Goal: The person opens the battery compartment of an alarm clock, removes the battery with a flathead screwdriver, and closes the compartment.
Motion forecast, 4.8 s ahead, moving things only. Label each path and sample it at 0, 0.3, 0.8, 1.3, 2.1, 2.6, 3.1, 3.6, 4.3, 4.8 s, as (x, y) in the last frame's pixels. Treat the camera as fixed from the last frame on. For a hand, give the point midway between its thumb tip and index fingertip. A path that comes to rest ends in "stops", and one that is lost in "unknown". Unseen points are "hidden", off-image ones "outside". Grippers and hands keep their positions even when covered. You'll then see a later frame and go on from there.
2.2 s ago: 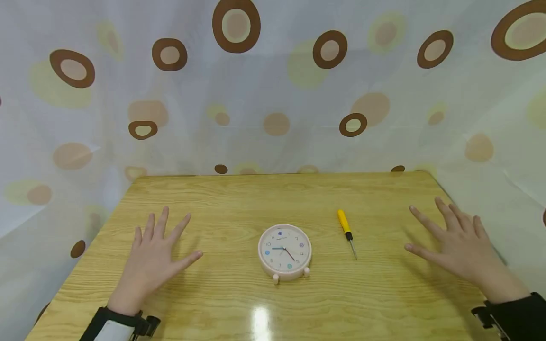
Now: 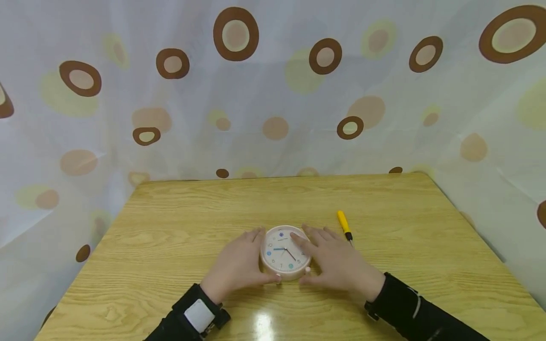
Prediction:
pink round alarm clock: (285, 252) (285, 252) (286, 252) (287, 257) (289, 276) (289, 275) (289, 275) (289, 273) (281, 272) (285, 271)
left hand: (280, 249) (281, 251) (281, 251) (281, 254) (281, 274) (281, 274) (279, 276) (281, 272) (278, 265) (287, 261)
right hand: (300, 254) (299, 254) (301, 253) (302, 258) (308, 278) (308, 278) (311, 277) (313, 277) (305, 281) (307, 280)

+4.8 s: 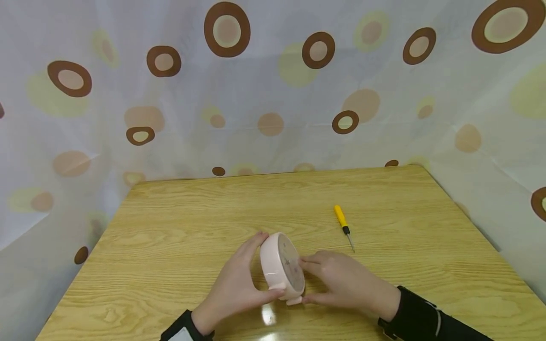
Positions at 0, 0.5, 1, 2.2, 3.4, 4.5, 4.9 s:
pink round alarm clock: (282, 267) (284, 268) (286, 269) (288, 270) (288, 267) (297, 271) (297, 271)
left hand: (284, 257) (288, 258) (294, 260) (296, 266) (288, 267) (293, 268) (293, 268)
right hand: (304, 276) (308, 258) (291, 273) (294, 269) (312, 264) (321, 276) (321, 268)

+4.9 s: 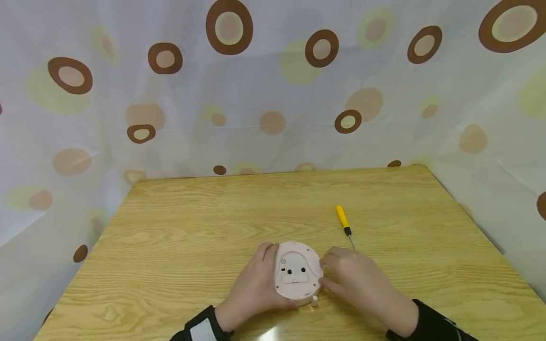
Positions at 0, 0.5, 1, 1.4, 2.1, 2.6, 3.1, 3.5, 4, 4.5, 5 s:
pink battery cover: (295, 278) (294, 279) (294, 279) (294, 280) (294, 278) (294, 276) (313, 265) (328, 257) (339, 272) (340, 275) (347, 275)
right hand: (322, 270) (300, 274) (304, 277) (303, 276) (302, 275) (303, 273) (317, 260) (339, 255) (351, 270) (349, 276) (348, 252)

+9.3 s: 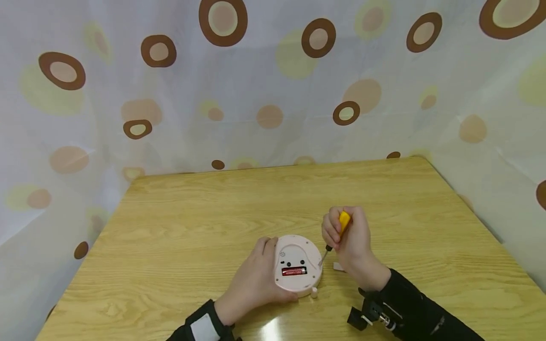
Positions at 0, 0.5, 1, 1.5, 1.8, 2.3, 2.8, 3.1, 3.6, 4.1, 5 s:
yellow-handled screwdriver: (335, 236) (321, 242) (307, 248) (318, 243) (326, 244) (329, 240) (318, 237) (309, 238) (305, 241) (305, 240) (314, 231)
red AA battery: (294, 272) (294, 272) (294, 272) (294, 271) (294, 271) (293, 269) (288, 269) stops
right hand: (345, 217) (333, 226) (310, 236) (325, 226) (336, 227) (345, 223) (335, 220) (325, 220) (320, 222) (320, 221) (330, 214)

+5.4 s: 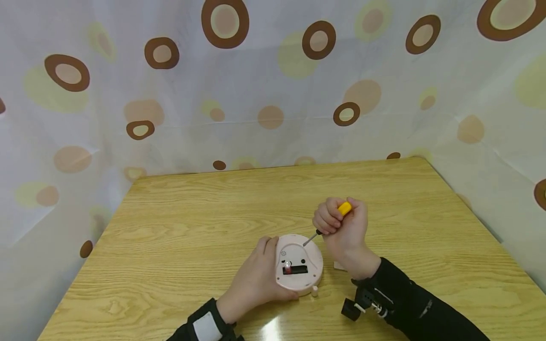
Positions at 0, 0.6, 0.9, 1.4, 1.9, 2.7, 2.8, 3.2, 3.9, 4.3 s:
yellow-handled screwdriver: (329, 223) (361, 223) (377, 226) (398, 232) (402, 236) (392, 233) (391, 232) (392, 226) (391, 245) (393, 247)
right hand: (345, 207) (375, 208) (391, 211) (410, 213) (404, 210) (383, 211) (383, 211) (384, 215) (385, 231) (385, 233)

